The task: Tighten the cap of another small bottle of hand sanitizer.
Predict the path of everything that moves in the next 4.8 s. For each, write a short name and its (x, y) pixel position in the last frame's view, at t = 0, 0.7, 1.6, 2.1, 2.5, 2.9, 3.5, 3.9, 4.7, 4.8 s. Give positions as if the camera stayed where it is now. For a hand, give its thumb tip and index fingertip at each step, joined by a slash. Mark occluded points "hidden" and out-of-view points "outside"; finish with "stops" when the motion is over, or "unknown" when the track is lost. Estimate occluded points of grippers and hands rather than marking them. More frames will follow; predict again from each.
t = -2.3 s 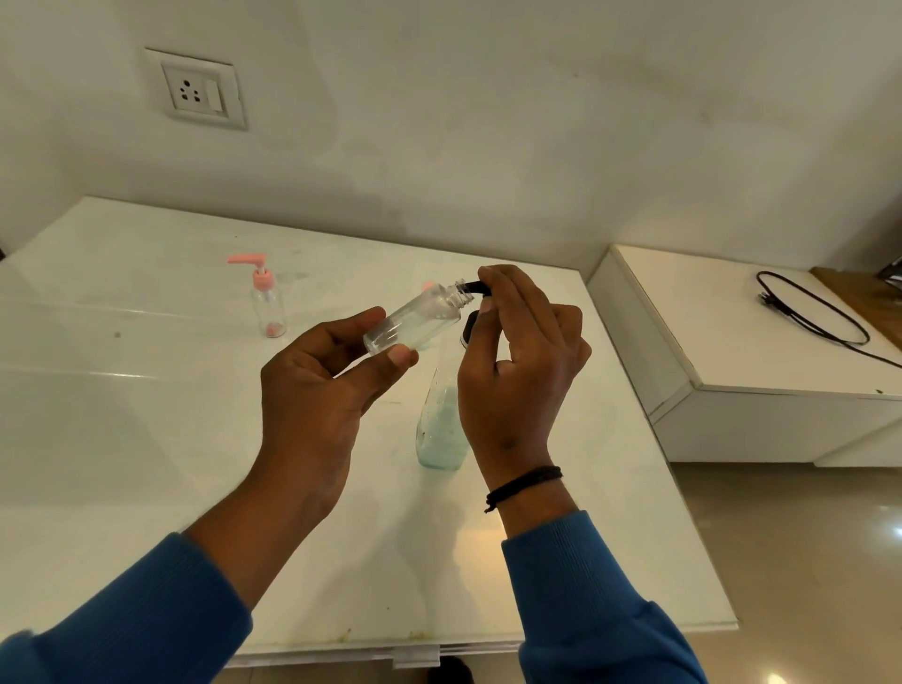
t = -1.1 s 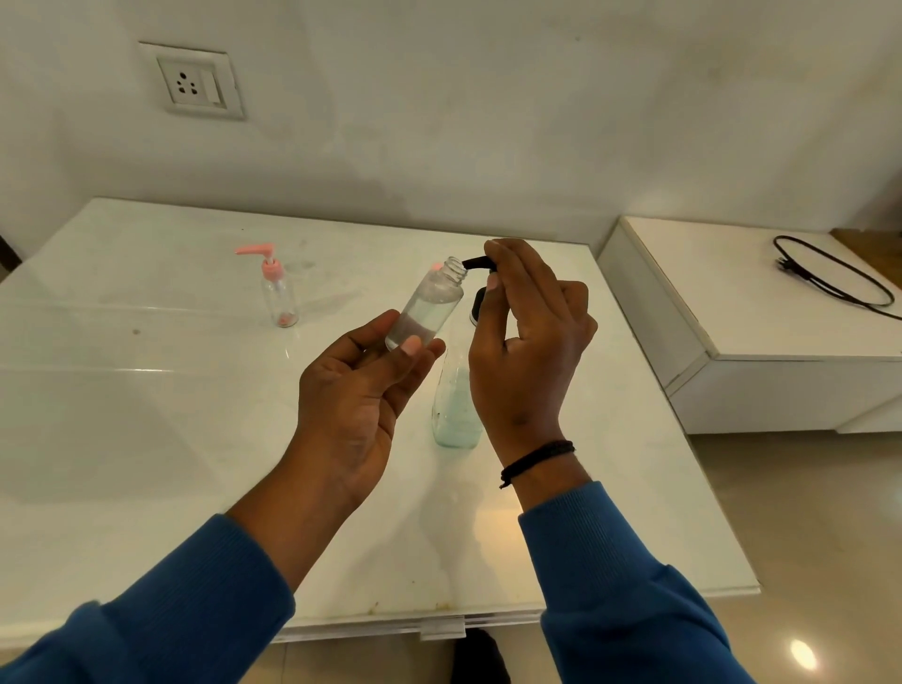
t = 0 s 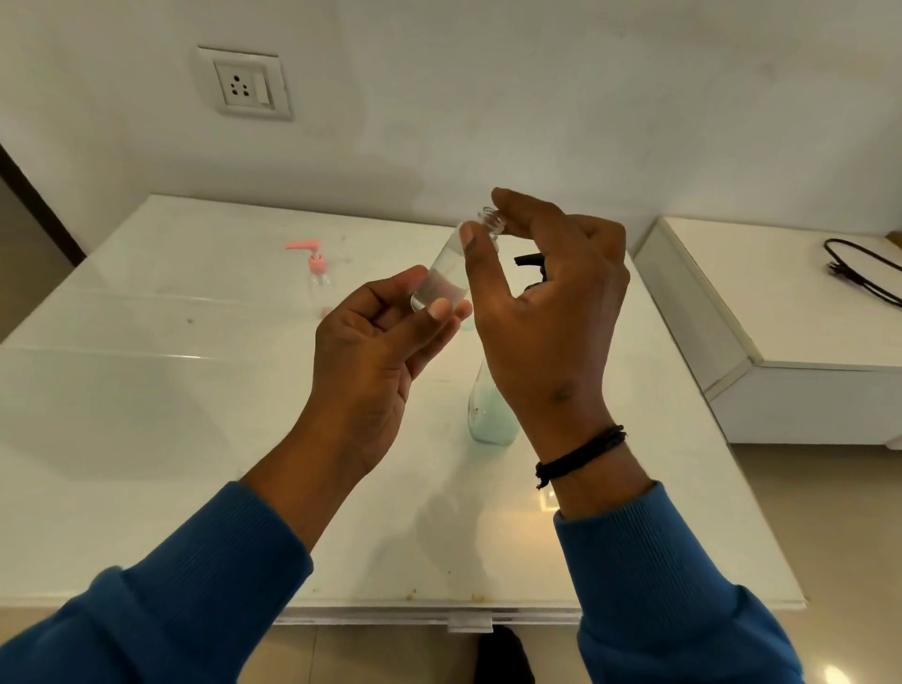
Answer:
small clear spray bottle: (450, 271) (408, 290) (358, 309) (290, 217) (331, 3) hidden hidden hidden hidden hidden
white spray cap with tube: hidden (340, 456) (316, 400) (304, 369) hidden hidden hidden hidden hidden hidden
left hand: (438, 306)/(428, 275) (423, 294)/(413, 251) (383, 316)/(368, 274) (319, 223)/(297, 178) outside unknown
right hand: (475, 227)/(501, 192) (404, 270)/(409, 255) (360, 456)/(320, 446) (320, 381)/(315, 344) outside unknown

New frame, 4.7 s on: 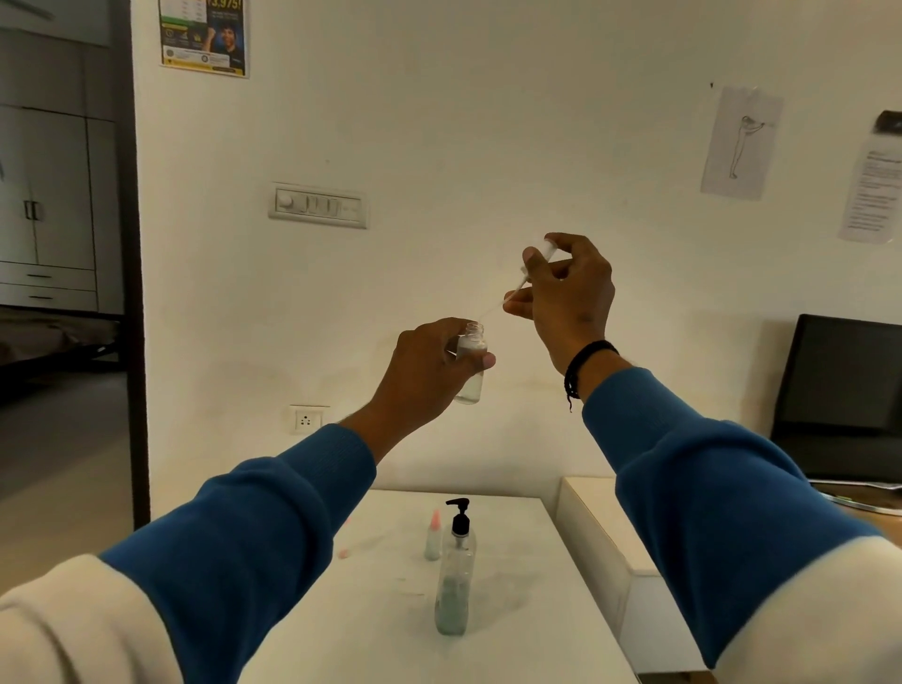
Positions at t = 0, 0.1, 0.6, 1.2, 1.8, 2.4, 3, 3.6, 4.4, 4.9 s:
small clear spray bottle: (469, 365) (470, 365) (467, 371) (471, 373) (468, 377) (464, 386) (466, 385) (466, 382) (468, 392) (473, 395)
white spray cap with tube: (544, 252) (541, 254) (553, 243) (528, 273) (490, 302) (477, 323) (481, 323) (482, 318) (483, 328) (489, 329)
left hand: (489, 350)/(473, 330) (488, 352)/(472, 333) (486, 357)/(469, 340) (490, 358)/(474, 341) (489, 359)/(477, 346) (486, 365)/(472, 357) (483, 359)/(471, 351) (486, 358)/(474, 341) (490, 368)/(478, 354) (496, 370)/(483, 360)
right hand: (532, 250)/(546, 236) (526, 253)/(541, 238) (540, 239)/(556, 227) (517, 272)/(532, 255) (475, 303)/(489, 281) (464, 328)/(477, 300) (466, 327)/(481, 304) (472, 324)/(482, 301) (471, 338)/(476, 307) (472, 337)/(483, 316)

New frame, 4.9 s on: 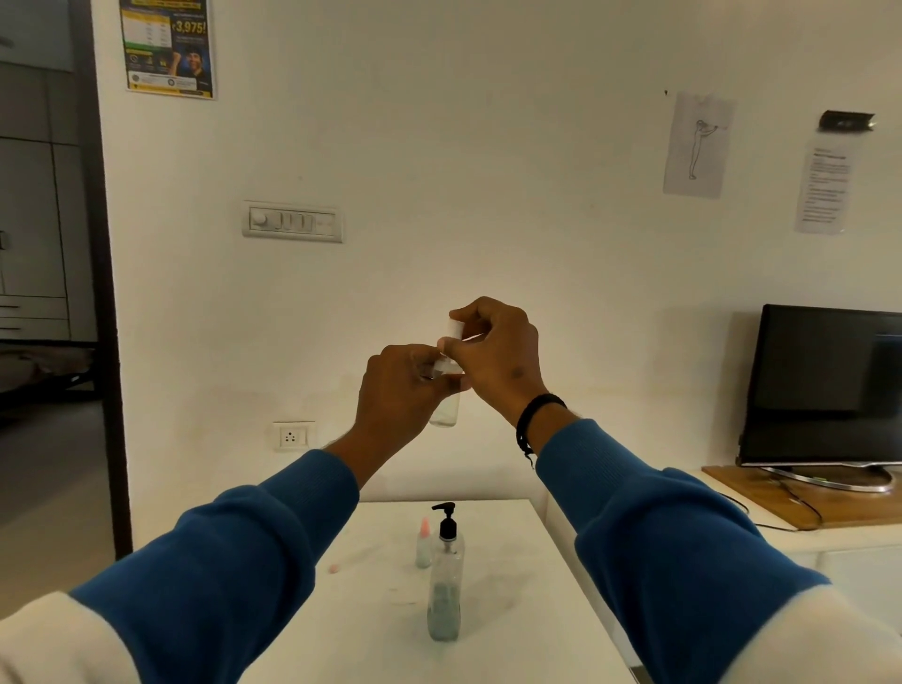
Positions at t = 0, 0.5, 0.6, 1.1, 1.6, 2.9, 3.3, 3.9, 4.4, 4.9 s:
small clear spray bottle: (447, 398) (450, 402) (450, 402) (447, 405) (443, 403) (449, 416) (451, 417) (444, 415) (430, 419) (403, 487)
white spray cap with tube: (454, 331) (458, 336) (459, 335) (454, 338) (446, 337) (451, 353) (452, 353) (446, 353) (431, 358) (403, 447)
left hand: (467, 372)/(455, 363) (465, 375)/(453, 366) (465, 374)/(453, 365) (464, 379)/(452, 369) (460, 375)/(450, 364) (467, 387)/(456, 380) (468, 389)/(455, 378) (456, 383)/(449, 371) (440, 392)/(432, 378) (411, 470)/(404, 455)
right hand: (443, 341)/(451, 320) (441, 342)/(453, 324) (441, 337)/(455, 321) (443, 347)/(450, 324) (443, 346)/(443, 321) (443, 362)/(448, 337) (446, 362)/(449, 339) (447, 366)/(440, 335) (426, 371)/(433, 334) (399, 451)/(404, 448)

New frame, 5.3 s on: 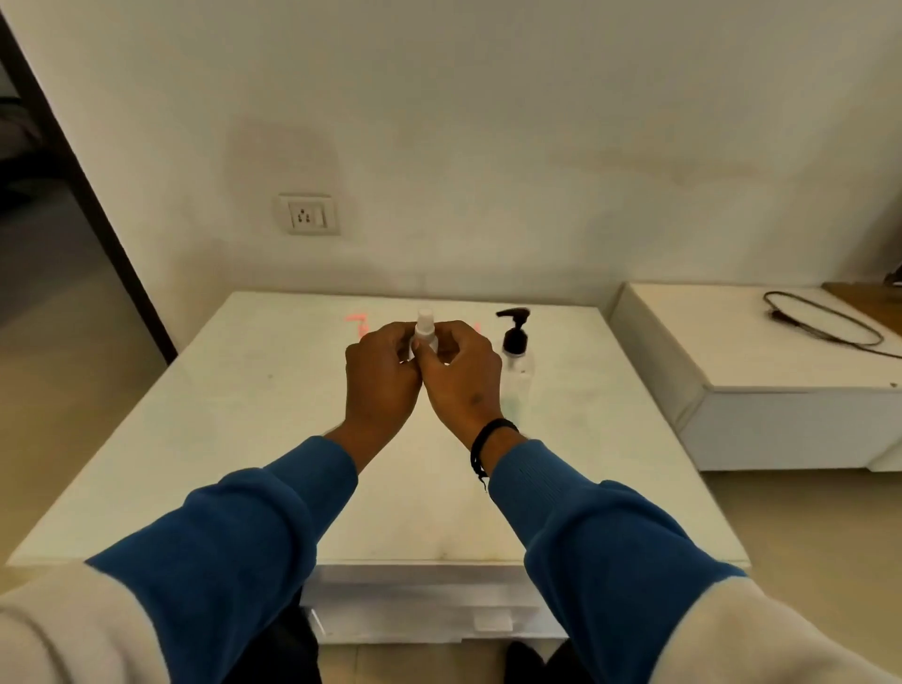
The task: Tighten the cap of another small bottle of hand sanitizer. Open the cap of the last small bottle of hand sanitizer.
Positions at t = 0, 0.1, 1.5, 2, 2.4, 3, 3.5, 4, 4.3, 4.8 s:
small clear pump bottle: hidden hidden (365, 348) (361, 347) (378, 238) outside hidden hidden hidden hidden
pink pump cap: hidden hidden (361, 325) (362, 318) (383, 172) hidden hidden hidden hidden hidden
left hand: (427, 342)/(429, 332) (419, 359)/(424, 351) (365, 352)/(343, 338) (356, 350)/(354, 348) (383, 228)/(372, 219) outside unknown
right hand: (418, 334)/(423, 336) (413, 352)/(415, 352) (366, 343)/(381, 333) (356, 331)/(368, 331) (361, 181)/(391, 192) unknown

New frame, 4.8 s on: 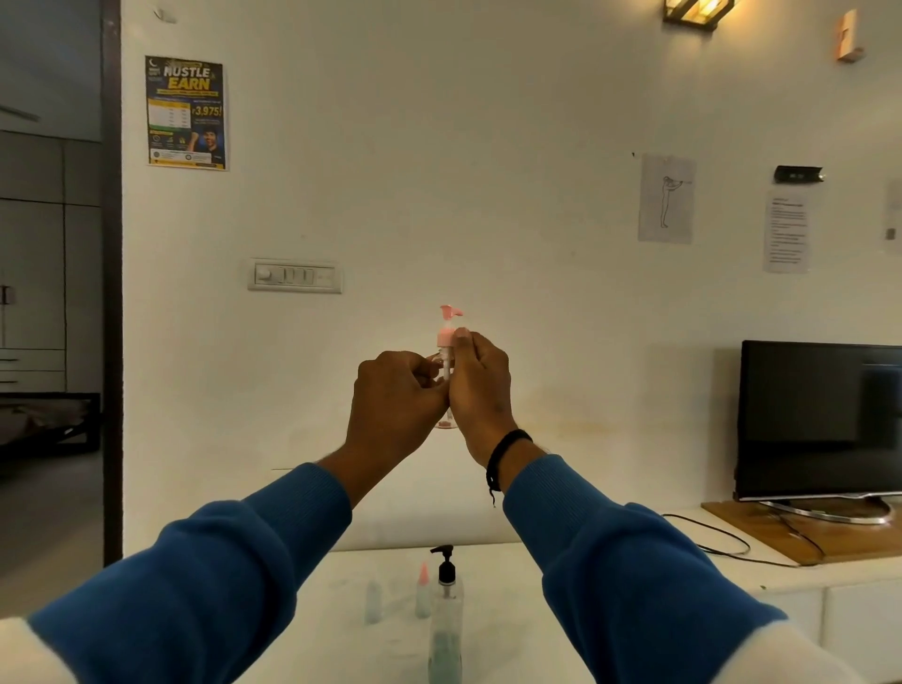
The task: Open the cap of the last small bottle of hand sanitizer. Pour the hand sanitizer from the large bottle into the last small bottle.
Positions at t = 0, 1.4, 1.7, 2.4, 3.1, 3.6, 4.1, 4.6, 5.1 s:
small clear pump bottle: (445, 391) (372, 543) (376, 607) (377, 634) (422, 574) (418, 574) (415, 571) (417, 564) (415, 562)
pink pump cap: (448, 326) (410, 554) (394, 647) outside hidden hidden (391, 639) stops
left hand: (448, 373)/(440, 379) (384, 553)/(372, 534) (386, 614)/(375, 592) (385, 642)/(376, 631) (429, 581)/(415, 558) (428, 579)/(412, 552) (423, 578)/(407, 560) (424, 573)/(411, 548) (414, 577)/(400, 558)
right hand: (458, 327)/(437, 345) (417, 564)/(409, 540) (402, 647)/(392, 641) outside/(377, 677) (467, 541)/(465, 535) (445, 546)/(446, 544) stops

